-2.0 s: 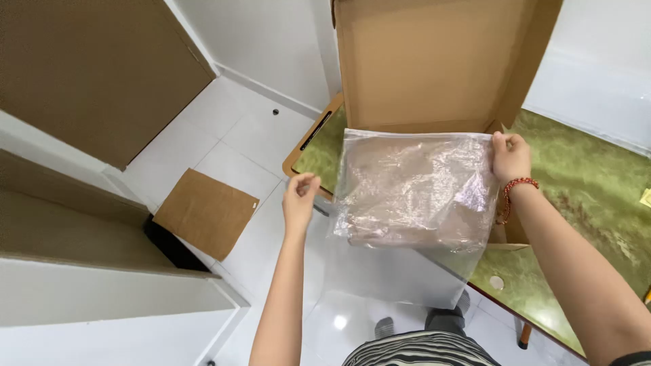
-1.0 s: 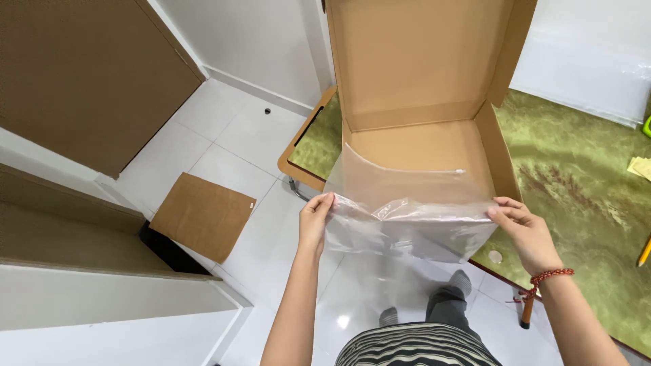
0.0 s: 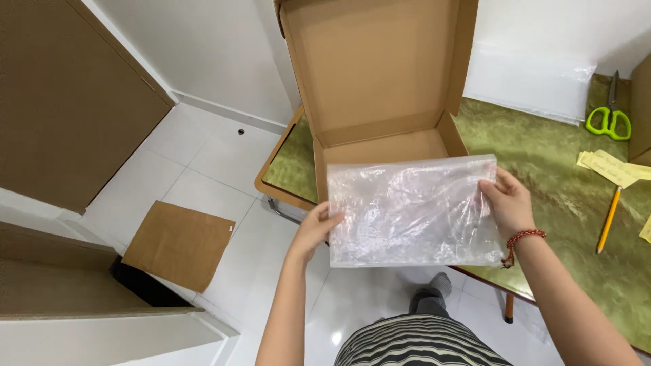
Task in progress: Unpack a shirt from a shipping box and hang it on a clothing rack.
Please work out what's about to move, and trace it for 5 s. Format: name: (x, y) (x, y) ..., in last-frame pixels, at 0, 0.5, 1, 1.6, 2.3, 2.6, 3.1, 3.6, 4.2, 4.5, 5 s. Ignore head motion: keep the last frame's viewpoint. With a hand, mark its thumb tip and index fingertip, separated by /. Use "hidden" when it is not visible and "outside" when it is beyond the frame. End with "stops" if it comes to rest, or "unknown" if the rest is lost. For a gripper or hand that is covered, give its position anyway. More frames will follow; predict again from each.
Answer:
clear plastic zip bag: (414, 213) (394, 220) (385, 236) (383, 243) (380, 205) (382, 201) (383, 211) (375, 219) (507, 203) (596, 141) (536, 87)
left hand: (342, 217)/(344, 209) (325, 218)/(314, 202) (315, 241)/(316, 244) (308, 220)/(310, 218) (307, 189)/(308, 183) (305, 180)/(309, 182) (315, 218)/(316, 221) (312, 229)/(314, 232) (428, 186)/(424, 184) (518, 118)/(513, 112) (516, 110)/(496, 94)
right hand: (482, 185)/(488, 167) (497, 214)/(498, 213) (465, 244)/(462, 242) (449, 214)/(445, 225) (454, 166)/(449, 167) (455, 160)/(450, 163) (450, 170)/(453, 168) (443, 229)/(443, 231) (590, 236)/(584, 246) outside (576, 124)/(577, 126)

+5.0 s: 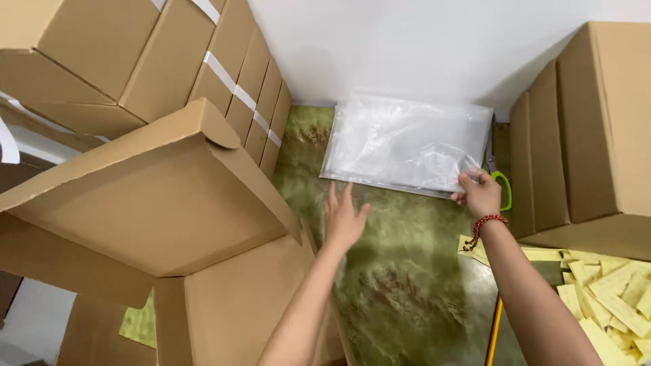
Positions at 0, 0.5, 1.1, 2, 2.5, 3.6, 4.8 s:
clear plastic zip bag: (409, 142) (391, 156) stops
plain cardboard mailer box: (203, 249) (203, 249) (203, 249) (246, 316) (249, 326) outside outside
left hand: (369, 204)/(350, 180) (370, 232)/(367, 220) (219, 342)/(222, 333) (191, 362)/(195, 346) outside/(185, 357) outside outside/(114, 343)
right hand: (463, 175)/(466, 173) (451, 176)/(473, 165) (282, 205)/(297, 179) (337, 302)/(336, 252) (358, 364)/(341, 351) outside/(360, 347) outside/(395, 341)

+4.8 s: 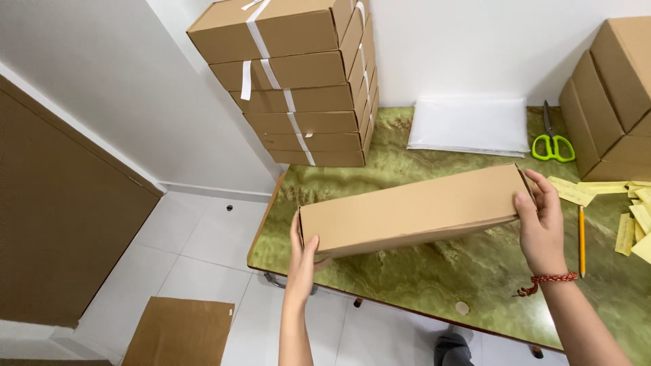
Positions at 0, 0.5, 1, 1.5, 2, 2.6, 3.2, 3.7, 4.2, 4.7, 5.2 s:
plain cardboard mailer box: (415, 210) (498, 184) outside outside outside (646, 124) stops
left hand: (317, 238)/(299, 213) (393, 209)/(380, 188) outside/(649, 123) outside/(648, 83) outside/(647, 79) (573, 162)/(566, 155) (427, 210)/(426, 205) (381, 271)/(376, 252) (377, 267)/(365, 240) (350, 225)/(338, 207) (321, 115)/(310, 96)
right hand: (520, 199)/(526, 173) outside outside outside outside outside (525, 227)/(518, 226) (473, 276)/(474, 260) (468, 265)/(471, 247) (462, 203)/(470, 188) (484, 79)/(484, 65)

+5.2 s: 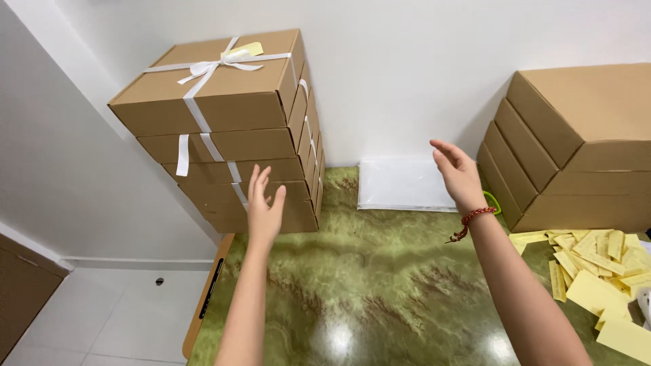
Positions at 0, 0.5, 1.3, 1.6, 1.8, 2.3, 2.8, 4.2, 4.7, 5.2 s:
cardboard box tied with white ribbon: (214, 83) (214, 83) (230, 107) (231, 106) (232, 100) (236, 101) (182, 148) (337, 321) (336, 314) (336, 314)
yellow paper note: (245, 50) (245, 50) (246, 77) (244, 77) (249, 70) (246, 70) (189, 108) (330, 284) (334, 287) (339, 259)
white ribbon: (217, 64) (217, 64) (222, 89) (219, 88) (224, 80) (225, 80) (170, 125) (331, 316) stops
left hand: (282, 188)/(269, 168) (260, 186)/(252, 170) (240, 199)/(240, 187) (253, 157)/(249, 156) (261, 140)/(254, 138) (250, 146)/(250, 150) (112, 269)/(137, 244) (263, 365)/(265, 360) (274, 363)/(264, 365) (291, 309)/(268, 289)
right hand: (436, 154)/(434, 141) (362, 137)/(353, 135) (315, 110)/(306, 136) (315, 111)/(306, 136) (300, 103)/(308, 127) (288, 92)/(307, 100) (285, 148)/(272, 153) (422, 294)/(414, 305) (353, 295)/(361, 273) (361, 259)/(366, 258)

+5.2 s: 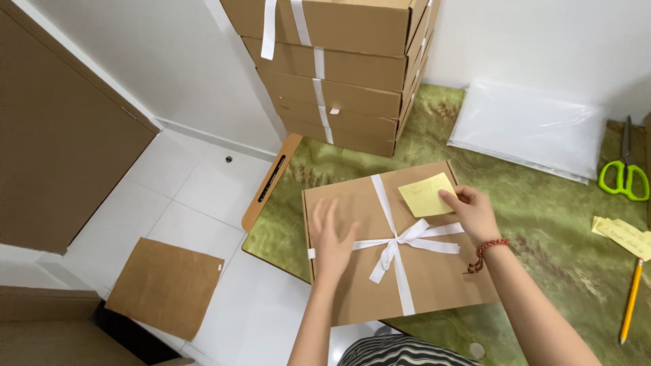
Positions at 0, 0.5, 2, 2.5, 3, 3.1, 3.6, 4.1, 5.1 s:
yellow paper note: (427, 195) (458, 204) (473, 229) (472, 234) (467, 231) (464, 230) (470, 224) (525, 264) outside
left hand: (356, 225)/(338, 199) (461, 217)/(454, 193) (450, 204)/(445, 208) (446, 217)/(446, 212) (444, 218)/(444, 212) (440, 217)/(440, 212) (446, 209)/(439, 204) (501, 240)/(492, 239) outside
right hand: (442, 195)/(446, 194) (477, 198)/(473, 195) (475, 215)/(467, 211) (470, 218)/(464, 216) (479, 217)/(479, 214) (485, 217)/(486, 215) (501, 215)/(502, 208) (558, 261)/(558, 258) outside

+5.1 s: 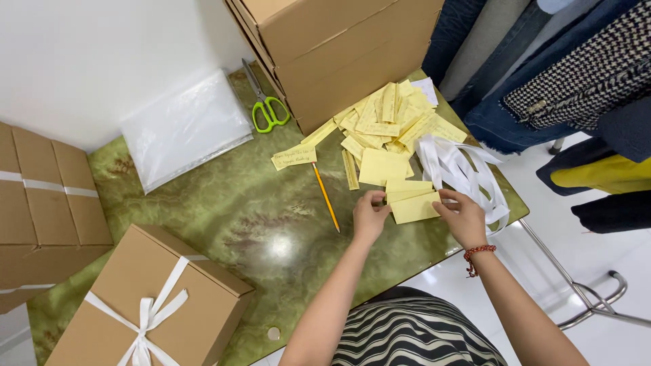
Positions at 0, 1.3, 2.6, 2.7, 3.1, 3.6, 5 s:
white ribbon: (143, 329) (164, 342) outside outside (159, 344) (144, 362) (186, 307)
left hand: (388, 208)/(383, 197) (194, 358)/(178, 358) outside outside (173, 347)/(173, 340) (172, 342)/(180, 328) (132, 297)/(162, 283)
right hand: (433, 207)/(440, 194) (213, 333)/(203, 321) (214, 276)/(213, 257) (215, 286)/(204, 269) (203, 349)/(209, 340) outside/(189, 333) (223, 296)/(207, 275)

